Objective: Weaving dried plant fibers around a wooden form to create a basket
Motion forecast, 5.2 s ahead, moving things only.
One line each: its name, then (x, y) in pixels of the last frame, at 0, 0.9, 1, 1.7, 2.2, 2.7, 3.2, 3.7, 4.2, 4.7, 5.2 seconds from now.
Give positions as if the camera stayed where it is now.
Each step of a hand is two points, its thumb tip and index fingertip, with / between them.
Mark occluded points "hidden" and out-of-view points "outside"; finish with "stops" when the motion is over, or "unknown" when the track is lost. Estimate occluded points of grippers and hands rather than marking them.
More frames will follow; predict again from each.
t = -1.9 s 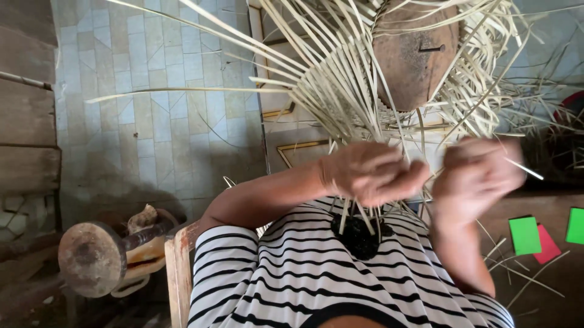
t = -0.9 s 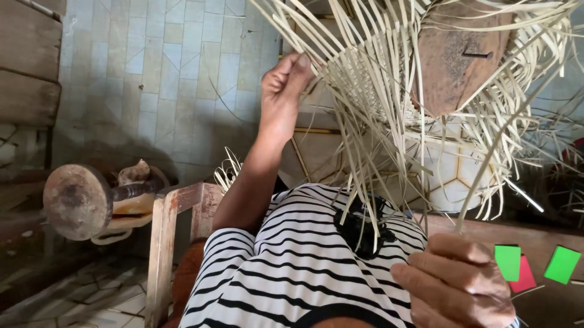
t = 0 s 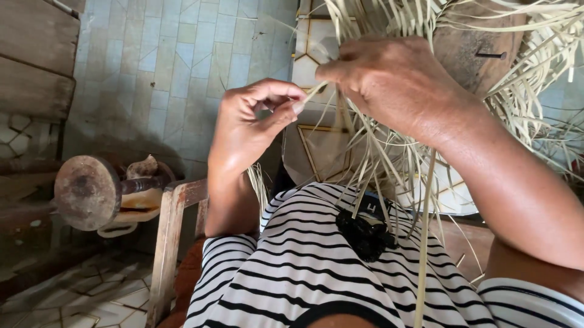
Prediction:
partly woven straw basket: (392, 27) (399, 30) (399, 36) (398, 37) (396, 38) (391, 45) (392, 41) (392, 41) stops
left hand: (302, 107)/(303, 95) (317, 78)/(330, 63) (327, 81)/(336, 68) (333, 77)/(333, 74) (331, 74)/(330, 68) (333, 76)/(325, 59) (330, 76)/(324, 58) (311, 121)/(315, 114) (337, 83)/(334, 69) (332, 84)/(335, 72) (334, 82)/(332, 67)
right hand: (344, 83)/(320, 73) (357, 77)/(349, 71) (362, 77)/(346, 63) (373, 75)/(344, 71) (368, 90)/(348, 74) (375, 96)/(353, 75) (376, 99)/(354, 77) (363, 109)/(333, 82) (366, 102)/(340, 75) (362, 101)/(338, 71) (346, 88)/(339, 47)

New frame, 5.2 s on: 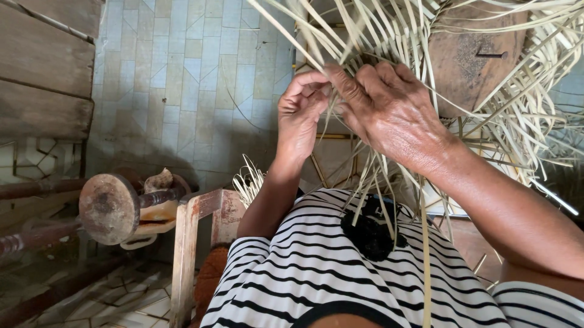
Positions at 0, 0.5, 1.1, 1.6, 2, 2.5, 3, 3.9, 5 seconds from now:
partly woven straw basket: (388, 50) (384, 49) (386, 70) (392, 72) (396, 28) (392, 78) (395, 58) (388, 59) (390, 56)
left hand: (327, 95)/(325, 81) (331, 96)/(328, 88) (334, 92)/(338, 89) (345, 95)/(343, 83) (327, 88)/(337, 76) (347, 85)/(344, 76) (347, 78)/(348, 78) (329, 86)/(336, 79) (342, 75)/(347, 72)
right hand: (340, 101)/(328, 63) (352, 88)/(353, 78) (401, 125)/(383, 120) (425, 125)/(394, 122) (333, 86)/(338, 77) (472, 62)/(446, 62) (394, 111)/(397, 119) (372, 103)/(383, 105) (382, 99)/(390, 109)

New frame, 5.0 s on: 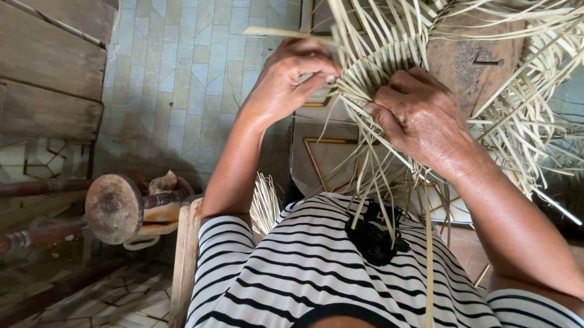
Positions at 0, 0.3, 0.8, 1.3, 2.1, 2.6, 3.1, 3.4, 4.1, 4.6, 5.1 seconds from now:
partly woven straw basket: (383, 62) (384, 61) (385, 62) (382, 65) (390, 60) (386, 60) (389, 60) (392, 60) (382, 74) (392, 76) (376, 82)
left hand: (338, 80)/(342, 77) (329, 83)/(331, 72) (335, 107)/(335, 104) (335, 122)/(322, 103) (328, 79)/(336, 73) (332, 88)/(333, 73) (338, 76)/(334, 63) (340, 75)/(334, 51) (357, 58)/(360, 62) (360, 58)/(365, 52) (353, 58)/(351, 58)
right hand: (376, 104)/(384, 113) (374, 104)/(384, 114) (377, 105)/(386, 114) (372, 104)/(377, 110) (375, 102)/(386, 109) (367, 104)/(378, 107) (356, 110)/(362, 91) (358, 112)/(338, 91) (389, 298)/(369, 276) (430, 161)/(411, 155) (394, 67)/(376, 36)

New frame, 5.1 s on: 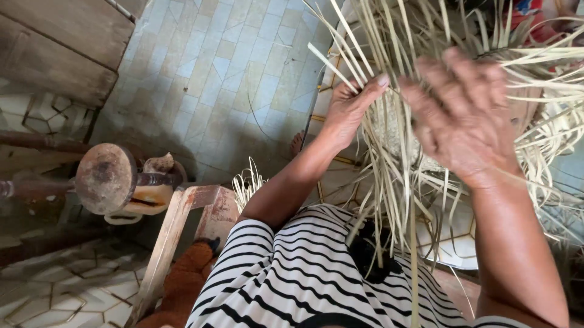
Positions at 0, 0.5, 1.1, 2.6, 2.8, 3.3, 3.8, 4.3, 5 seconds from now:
partly woven straw basket: (397, 114) (409, 101) (407, 101) (399, 97) (399, 98) (402, 95) (403, 99) (416, 107) (410, 122)
left hand: (381, 88)/(379, 87) (357, 96)/(368, 83) (360, 116)/(374, 103) (355, 101)/(356, 93) (349, 106)/(354, 100) (353, 111)/(356, 101) (357, 105)/(356, 94) (388, 87)/(395, 84) (361, 125)/(362, 108)
right hand: (418, 104)/(410, 74) (409, 135)/(368, 132) (384, 139)/(368, 138) (368, 137)/(357, 134) (367, 137)/(357, 134) (371, 134)/(358, 132) (376, 135)/(362, 129) (393, 160)/(373, 149) outside/(397, 308)

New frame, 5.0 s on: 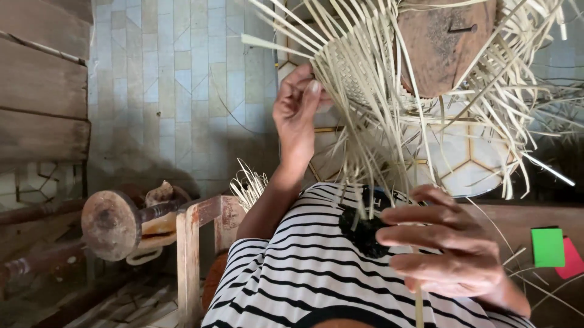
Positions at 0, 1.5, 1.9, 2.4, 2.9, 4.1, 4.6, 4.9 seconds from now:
partly woven straw basket: (365, 68) (374, 45) (367, 59) (381, 54) (365, 55) stops
long dried fiber strip: hidden hidden hidden hidden hidden outside (456, 52) outside
left hand: (315, 89)/(311, 71) (346, 39)/(338, 23) (343, 40)/(347, 25) (349, 48)/(338, 17) (314, 62)/(301, 29) (447, 76)/(460, 50) (443, 13)/outside outside
right hand: (408, 283)/(398, 259) (535, 172)/(528, 163) (397, 31)/(384, 24) outside (495, 234)/(511, 226) outside (444, 14)/(441, 15) (445, 41)/(437, 54)

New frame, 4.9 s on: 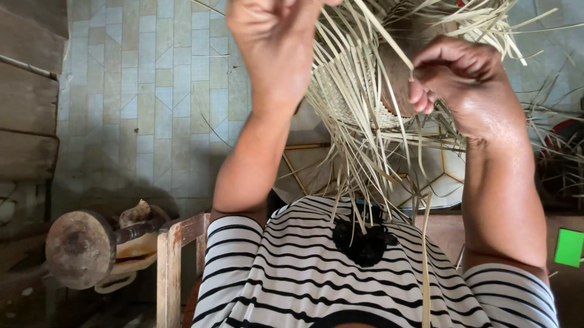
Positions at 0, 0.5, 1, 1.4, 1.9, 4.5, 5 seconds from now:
long dried fiber strip: (379, 27) (372, 35) (299, 120) (287, 79) (439, 72) hidden (331, 23)
left hand: outside outside/(216, 21) (328, 126)/(324, 109) (329, 116)/(348, 103) (336, 123)/(344, 104) (326, 59)/(319, 52) (333, 55)/(338, 56)
right hand: (416, 72)/(411, 83) (441, 86)/(425, 88) (382, 128)/(378, 130) (380, 132)/(384, 136) (458, 54)/(457, 51) unknown

